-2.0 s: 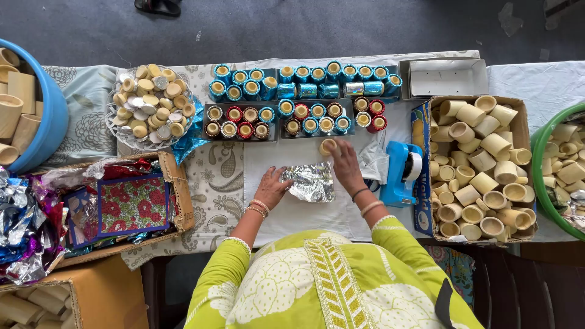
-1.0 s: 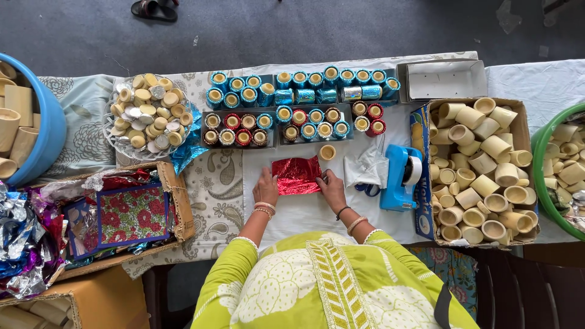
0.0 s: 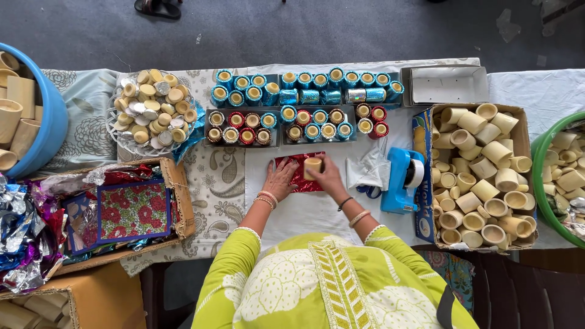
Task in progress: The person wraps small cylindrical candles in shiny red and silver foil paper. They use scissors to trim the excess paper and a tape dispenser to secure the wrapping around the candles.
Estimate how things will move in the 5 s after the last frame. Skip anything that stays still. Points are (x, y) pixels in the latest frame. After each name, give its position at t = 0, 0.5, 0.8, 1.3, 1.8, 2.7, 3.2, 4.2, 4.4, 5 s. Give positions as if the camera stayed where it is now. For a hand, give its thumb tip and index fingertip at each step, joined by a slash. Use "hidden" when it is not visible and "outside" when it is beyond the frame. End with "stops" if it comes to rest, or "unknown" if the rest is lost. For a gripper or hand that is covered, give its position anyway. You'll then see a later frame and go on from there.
left hand: (296, 187)/(298, 164) (302, 185)/(300, 161) (299, 183)/(298, 162) (300, 183)/(296, 163) (288, 172)/(292, 156) (286, 167)/(289, 163) (286, 167)/(288, 165) (287, 169)/(290, 162) (284, 168)/(288, 165) (283, 173)/(287, 168)
right hand: (307, 169)/(316, 158) (310, 165)/(313, 161) (319, 169)/(329, 160) (306, 171)/(308, 168) (304, 180)/(298, 168) (299, 178)/(291, 166) (308, 181)/(308, 174) (299, 177)/(293, 166) (298, 177)/(293, 167) (324, 170)/(339, 168)

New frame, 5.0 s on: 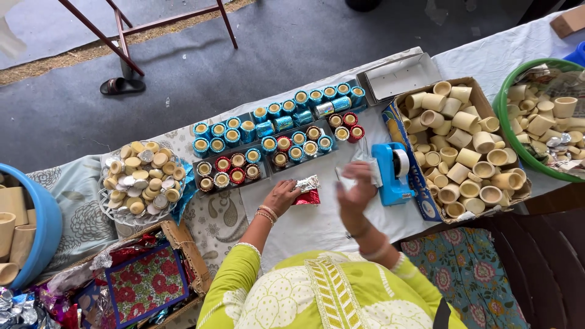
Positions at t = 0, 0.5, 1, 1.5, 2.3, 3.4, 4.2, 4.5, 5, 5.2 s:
right hand: (335, 180)/(348, 173) outside/(560, 318) (357, 256)/(347, 246) (422, 186)/(420, 182) (409, 185)/(412, 183) (410, 191)/(411, 191) (331, 189)/(332, 188) (310, 185)/(310, 184) (309, 186)/(312, 185) (310, 185)/(322, 184)

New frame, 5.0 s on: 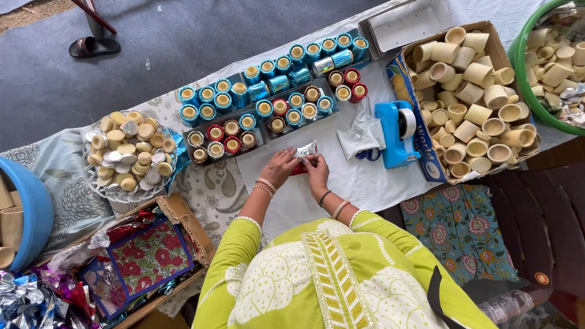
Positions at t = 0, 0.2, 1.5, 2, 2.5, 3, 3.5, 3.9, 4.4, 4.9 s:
red and silver foil sheet: (304, 156) (306, 157) (306, 157) (296, 154) (301, 154) (297, 152) (294, 152) (296, 155) (291, 155) (289, 155)
left hand: (292, 164)/(297, 157) (291, 164)/(297, 157) (294, 161)/(294, 156) (295, 170)/(295, 159) (299, 172)/(296, 157) (295, 170)/(295, 158) (292, 160)/(293, 155) (289, 159)/(291, 151) (290, 167)/(287, 161) (275, 159)/(273, 156)
right hand: (304, 158)/(307, 157) (305, 157)/(317, 156) (309, 178)/(311, 166) (300, 162)/(298, 158) (300, 175)/(299, 161) (302, 161)/(298, 157) (299, 156)/(301, 151) stops

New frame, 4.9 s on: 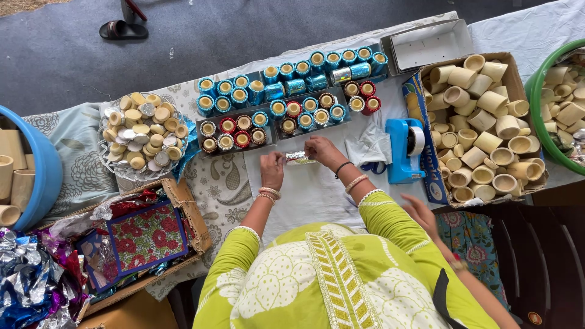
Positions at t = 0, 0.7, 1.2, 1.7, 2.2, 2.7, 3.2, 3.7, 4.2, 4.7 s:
red and silver foil sheet: (298, 157) (310, 159) (315, 158) (315, 153) stops
left hand: (283, 159)/(282, 156) (304, 161)/(302, 159) (302, 161)/(301, 160) (303, 159)/(301, 157) (303, 159)/(301, 157) (303, 159)/(301, 158) (303, 159)/(301, 158) (303, 159)/(302, 155) (303, 159)/(303, 150) (303, 158)/(301, 147)
right hand: (311, 156)/(309, 152) (312, 157)/(312, 151) (325, 150)/(327, 146) (319, 161)/(322, 141) (329, 158)/(327, 151) (324, 163)/(322, 157) (319, 150)/(327, 138) (316, 153)/(318, 148) (321, 152)/(320, 148) (417, 171)/(422, 170)

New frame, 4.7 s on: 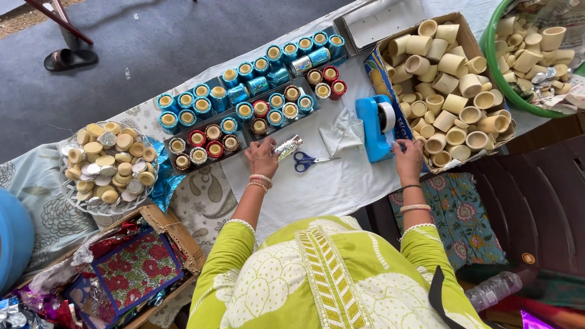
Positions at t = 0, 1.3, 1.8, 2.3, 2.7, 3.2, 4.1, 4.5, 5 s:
right hand: (393, 143)/(397, 142) (393, 156)/(392, 157) (386, 158)/(387, 158) (400, 143)/(403, 145) (395, 155)/(404, 155) (395, 155)/(395, 148) (375, 164)/(397, 145) (372, 162)/(379, 152) (303, 148)/(301, 144)

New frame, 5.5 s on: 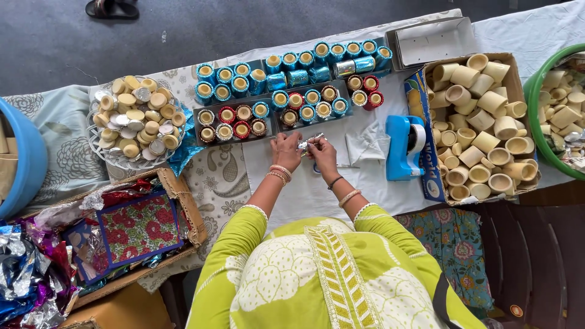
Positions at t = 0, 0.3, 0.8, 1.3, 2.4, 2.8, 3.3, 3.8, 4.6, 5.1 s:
right hand: (310, 143)/(308, 142) (306, 144)/(306, 143) (308, 142)/(315, 137) (367, 137)/(372, 131) (426, 135)/(428, 125) (424, 155)/(435, 143) (440, 148)/(441, 141) (428, 162)/(430, 154) (417, 146)/(432, 137) (422, 154)/(436, 143)

